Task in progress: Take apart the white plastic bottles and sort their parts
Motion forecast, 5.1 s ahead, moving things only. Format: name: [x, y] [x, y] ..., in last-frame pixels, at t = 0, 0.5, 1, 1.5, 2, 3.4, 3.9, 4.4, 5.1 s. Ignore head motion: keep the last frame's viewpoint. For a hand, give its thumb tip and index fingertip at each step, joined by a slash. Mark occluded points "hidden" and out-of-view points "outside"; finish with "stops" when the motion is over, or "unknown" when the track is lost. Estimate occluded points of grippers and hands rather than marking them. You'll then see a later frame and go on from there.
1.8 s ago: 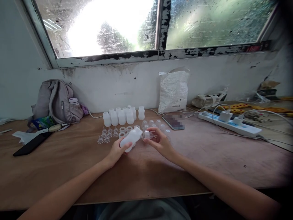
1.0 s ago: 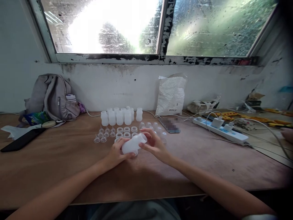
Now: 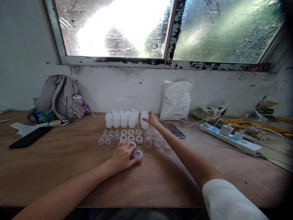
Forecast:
right hand: [144, 119]/[148, 114] [141, 160]/[138, 155] [140, 156]/[140, 151] [139, 157]/[141, 156] [139, 158]/[139, 157] [140, 158]/[141, 156] [140, 158]/[141, 158] [140, 154]/[139, 154] [140, 156]/[141, 155]

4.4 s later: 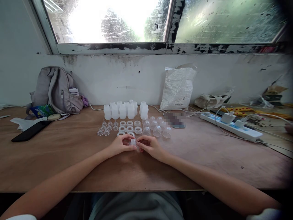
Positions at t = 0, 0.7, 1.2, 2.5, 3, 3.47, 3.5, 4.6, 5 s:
white screw ring: [133, 143] [134, 145] [133, 142] [138, 135] [137, 137] [137, 138] stops
clear silicone nipple: [131, 144] [131, 145] [129, 143] [113, 126] [112, 132] stops
left hand: [135, 149]/[136, 140] [137, 153]/[138, 142] [137, 149]/[138, 140] [120, 127]/[119, 122] [114, 134]/[114, 131] [112, 127]/[112, 126] [113, 128]/[112, 126] [114, 131]/[114, 130] [114, 131]/[114, 131]
right hand: [137, 144]/[136, 143] [137, 145]/[139, 145] [138, 145]/[137, 145] [140, 139]/[141, 138] stops

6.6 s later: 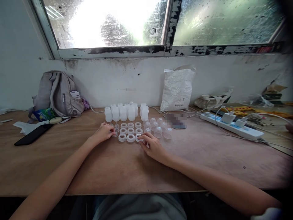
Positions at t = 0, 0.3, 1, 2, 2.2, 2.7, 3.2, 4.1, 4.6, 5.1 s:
white plastic bottle body: [131, 114] [131, 114] [132, 114] [135, 149] [134, 149] [132, 144] stops
clear dome cap: hidden hidden [132, 105] [147, 152] [146, 152] hidden hidden [147, 150] [145, 146] [145, 144]
white screw ring: hidden hidden [132, 107] [143, 151] [142, 151] hidden hidden [141, 147] stops
left hand: [116, 134]/[114, 134] [116, 134]/[114, 134] [116, 133]/[116, 130] [129, 146]/[133, 142] [128, 144]/[131, 142] [127, 145]/[128, 140] [127, 148]/[128, 143] [125, 140]/[130, 137] [123, 144]/[127, 140] [127, 148]/[126, 143]
right hand: [141, 141]/[138, 139] [135, 110]/[133, 106] [130, 108]/[131, 103] [140, 163]/[141, 159] [142, 160]/[140, 154] [145, 147]/[140, 142] [146, 144]/[140, 141] [138, 149]/[137, 152] [139, 155]/[139, 150] [138, 153]/[138, 145]

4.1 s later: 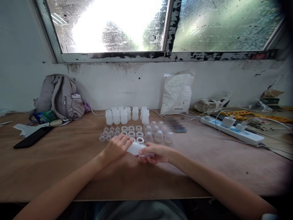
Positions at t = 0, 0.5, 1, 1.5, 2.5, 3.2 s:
white plastic bottle body: [134, 148] [133, 148] [133, 149] [131, 146] [119, 152] [131, 150]
clear dome cap: [148, 154] [147, 150] [146, 147] [146, 145] [158, 123] [162, 143]
white screw ring: [142, 151] [142, 149] [141, 150] [140, 145] [131, 145] [138, 141]
clear silicone nipple: hidden hidden hidden [144, 144] [136, 143] [140, 137]
left hand: [127, 144]/[132, 141] [124, 148]/[128, 143] [128, 151]/[127, 146] [127, 148]/[126, 144] [119, 162]/[124, 159] [139, 159]/[136, 153]
right hand: [139, 153]/[138, 156] [140, 159]/[140, 154] [139, 157]/[139, 149] [138, 150]/[138, 143] [153, 130]/[153, 121] [153, 134]/[155, 130]

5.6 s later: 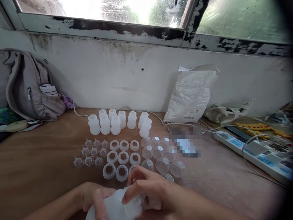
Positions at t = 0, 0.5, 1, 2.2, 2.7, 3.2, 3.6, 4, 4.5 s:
white plastic bottle body: [110, 208] [116, 204] [118, 206] [115, 204] [118, 199] [130, 130] [128, 126] stops
white screw ring: [133, 203] [137, 186] [139, 190] [139, 193] [133, 202] [133, 202] [132, 202] [132, 199] [130, 202]
clear silicone nipple: [141, 200] [143, 182] [146, 186] [140, 191] [134, 199] [134, 199] [133, 198] [133, 195] [133, 202]
left hand: outside outside/[130, 215] outside/[135, 214] outside [116, 202]/[126, 218] [114, 165]/[122, 180] [131, 212]/[127, 202] outside/[132, 194] outside/[132, 199]
right hand: outside/[126, 201] [142, 208]/[131, 181] [145, 214]/[130, 186] [143, 205]/[135, 183] [136, 200]/[131, 178] [132, 125]/[136, 120] [128, 125]/[125, 121] [127, 122]/[125, 119] [135, 209]/[134, 206]

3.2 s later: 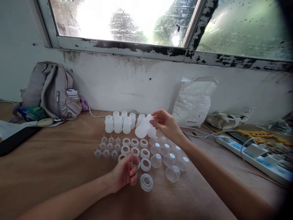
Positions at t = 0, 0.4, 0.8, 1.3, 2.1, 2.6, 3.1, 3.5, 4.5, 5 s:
white plastic bottle body: [144, 127] [139, 126] stops
left hand: [134, 152]/[140, 164] [149, 185]/[145, 180] [151, 195]/[147, 176] [150, 197]/[147, 180] [153, 187]/[150, 174] [154, 190]/[152, 177] [154, 188]/[152, 177] [155, 188]/[154, 180] [155, 188]/[153, 170] [155, 190]/[153, 173]
right hand: [149, 122]/[151, 118] [141, 124]/[138, 121] [140, 122]/[138, 119] [151, 184]/[150, 183] [156, 182]/[152, 181] [154, 183]/[152, 183] [154, 181]/[155, 180] [157, 179]/[158, 178] [156, 176]/[156, 175] [151, 186]/[151, 175]

